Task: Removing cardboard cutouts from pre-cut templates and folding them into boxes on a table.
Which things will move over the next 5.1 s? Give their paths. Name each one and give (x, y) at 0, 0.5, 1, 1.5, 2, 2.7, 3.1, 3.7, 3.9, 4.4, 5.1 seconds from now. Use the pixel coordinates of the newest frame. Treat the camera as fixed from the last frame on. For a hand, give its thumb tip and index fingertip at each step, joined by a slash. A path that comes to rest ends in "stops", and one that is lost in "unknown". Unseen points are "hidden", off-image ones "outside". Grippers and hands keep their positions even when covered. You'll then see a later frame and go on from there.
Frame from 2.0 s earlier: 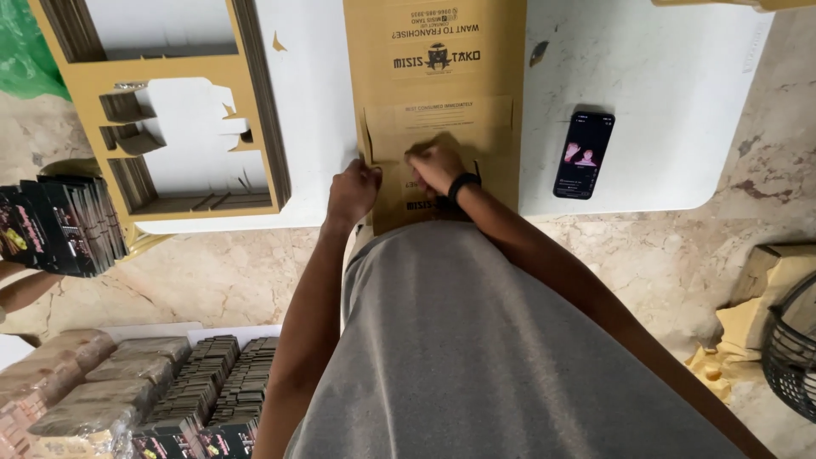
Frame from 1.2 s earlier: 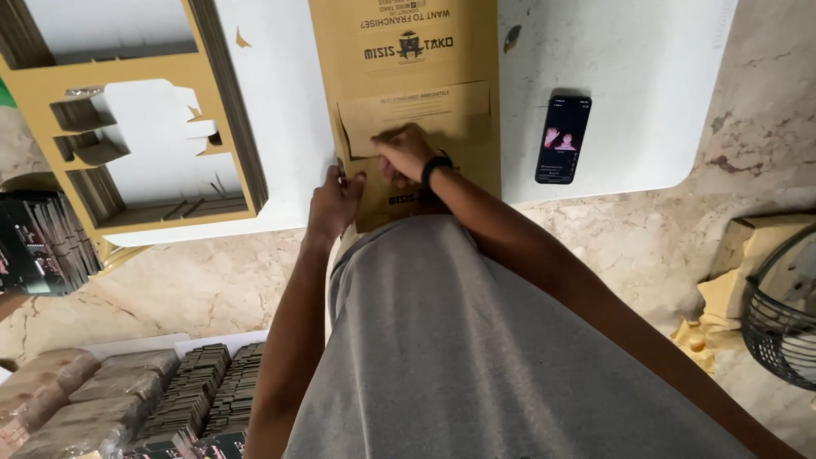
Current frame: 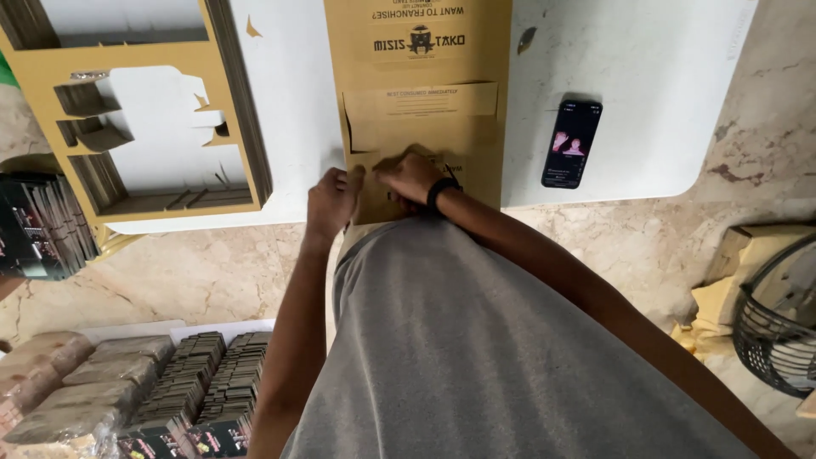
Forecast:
left hand: (365, 168)/(353, 183) (356, 162)/(345, 169) (360, 162)/(350, 165) (360, 163)/(354, 179) (371, 166)/(366, 182) (366, 175)/(359, 177) (380, 175)/(373, 179) (368, 149)/(347, 152) (363, 159)/(347, 158) (366, 157)/(353, 158) (371, 155)/(354, 155)
right hand: (366, 175)/(385, 201) (360, 165)/(388, 180) (376, 166)/(385, 179) (375, 160)/(384, 176) (385, 182)/(395, 188) (391, 184)/(396, 191) (391, 184)/(397, 190) (377, 159)/(393, 178) (375, 152)/(389, 171) (377, 149)/(383, 164) (363, 130)/(381, 156)

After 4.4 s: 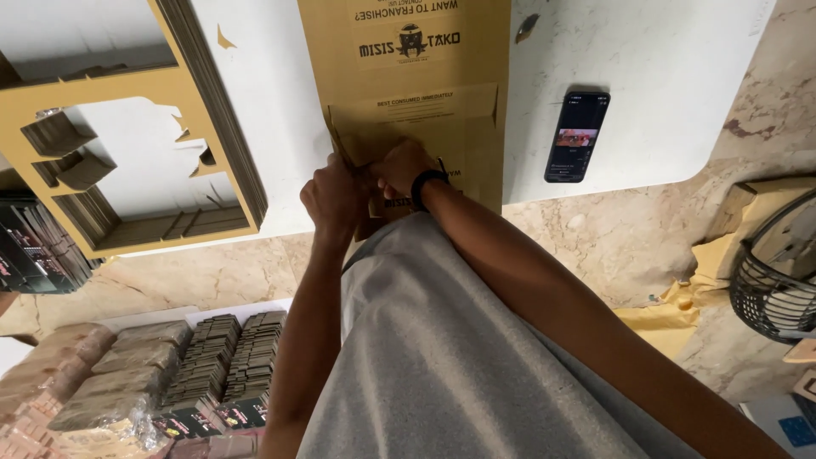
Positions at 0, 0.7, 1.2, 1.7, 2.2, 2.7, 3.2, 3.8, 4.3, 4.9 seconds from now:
left hand: (360, 178)/(347, 180) (365, 175)/(348, 174) (360, 175)/(339, 170) (368, 171)/(355, 184) (365, 176)/(358, 190) (371, 155)/(353, 157) (390, 159)/(376, 170) (378, 201)/(339, 176) (398, 217)/(370, 204) (441, 185)/(478, 121)
right hand: (372, 171)/(378, 186) (355, 156)/(377, 182) (372, 182)/(384, 192) (379, 185)/(386, 192) (377, 176)/(382, 188) (383, 175)/(386, 184) (385, 152)/(386, 167) (458, 180)/(470, 197) (503, 193)/(498, 189) (495, 184)/(485, 187)

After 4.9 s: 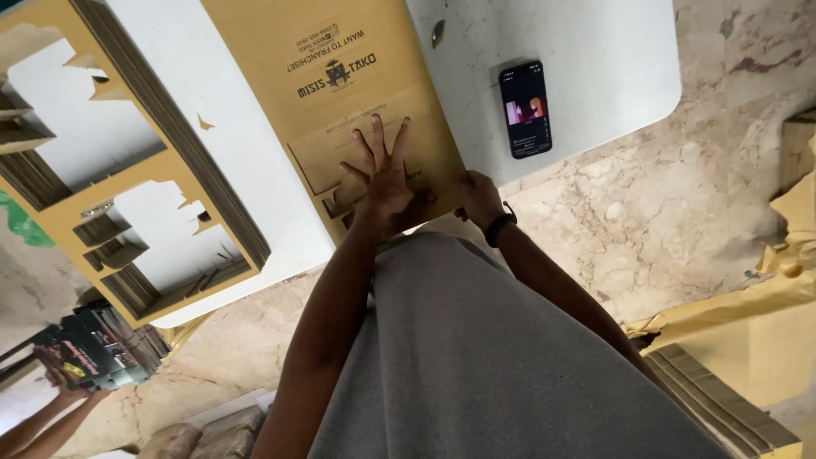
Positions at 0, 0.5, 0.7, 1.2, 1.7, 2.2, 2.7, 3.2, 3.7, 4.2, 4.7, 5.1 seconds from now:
left hand: (401, 189)/(406, 119) (440, 178)/(405, 118) (431, 177)/(403, 116) (431, 184)/(404, 116) (429, 127)/(351, 86) (420, 136)/(358, 92) (409, 149)/(373, 92) (419, 156)/(378, 96) (423, 154)/(380, 98) (423, 162)/(392, 113) (415, 165)/(395, 117) (399, 235)/(397, 204)
right hand: (457, 175)/(454, 184) (438, 197)/(451, 199) (437, 185)/(451, 195) (439, 180)/(455, 173) (434, 143)/(453, 160) (435, 142)/(457, 158) (433, 147)/(453, 155) (422, 146)/(453, 160) (432, 125)/(434, 146) (429, 104)/(423, 108) (434, 104)/(433, 109) (432, 117)/(425, 125)

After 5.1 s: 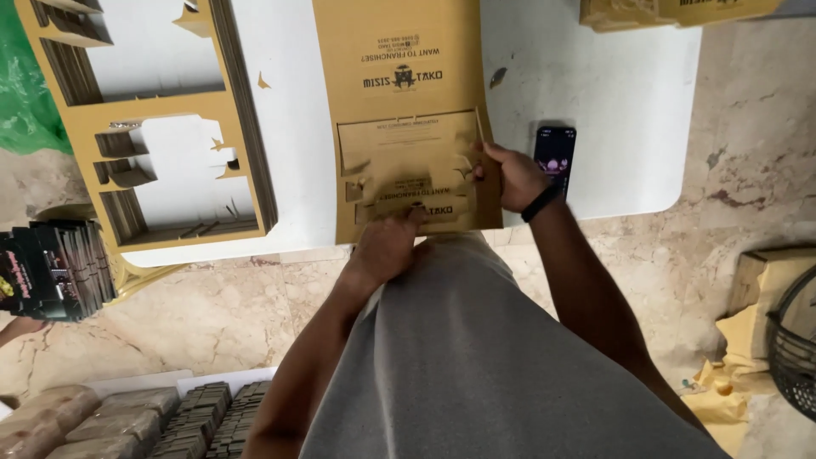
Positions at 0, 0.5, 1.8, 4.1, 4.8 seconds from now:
bunch of die-cut brown cardboard template sheets: (407, 105) (410, 102) (436, 97) (497, 45) (666, 75)
printed brown cardboard box cutouts: (412, 172) (421, 163) (738, 188) outside hidden
left hand: (419, 238)/(425, 209) (436, 214)/(428, 202) (431, 198)/(437, 206) outside unknown
right hand: (480, 143)/(470, 149) (433, 218)/(470, 208) (712, 241)/(732, 228) (622, 370)/(594, 303) (528, 206)/(532, 225)

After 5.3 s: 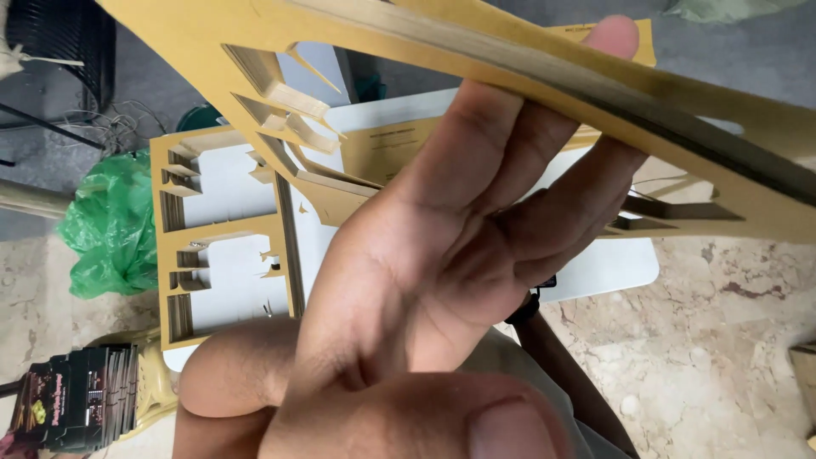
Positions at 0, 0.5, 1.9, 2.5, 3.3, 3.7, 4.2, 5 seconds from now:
bunch of die-cut brown cardboard template sheets: (472, 108) (444, 101) (412, 228) (408, 229) (405, 234) stops
left hand: (520, 210)/(549, 84) (428, 232)/(449, 123) (363, 275)/(353, 267) (372, 303)/(345, 283) (378, 352)/(361, 320) (382, 347)/(365, 327) (369, 335)/(362, 327) (369, 335)/(363, 329)
right hand: (497, 250)/(495, 238) (493, 252)/(494, 232) (455, 266)/(469, 265) (464, 317)/(483, 288) (478, 341)/(473, 308) (485, 324)/(490, 311) (483, 324)/(485, 316) (482, 325)/(485, 317)

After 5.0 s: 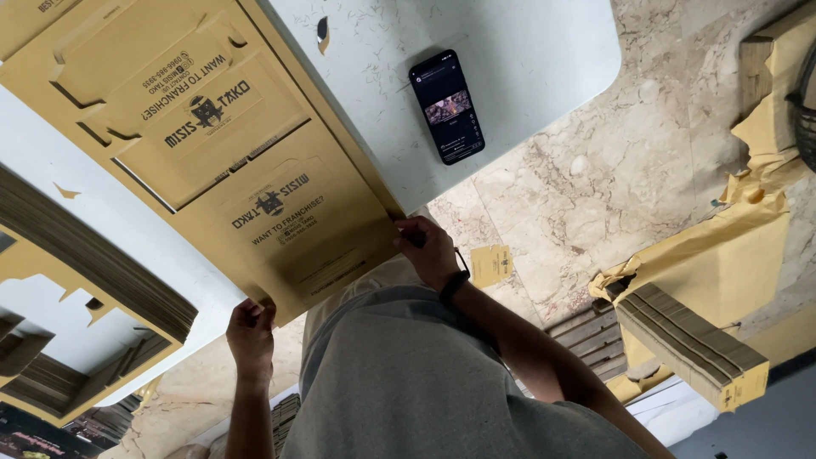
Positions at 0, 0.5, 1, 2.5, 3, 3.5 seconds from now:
bunch of die-cut brown cardboard template sheets: (238, 163) (240, 163) (242, 161) hidden hidden (168, 191)

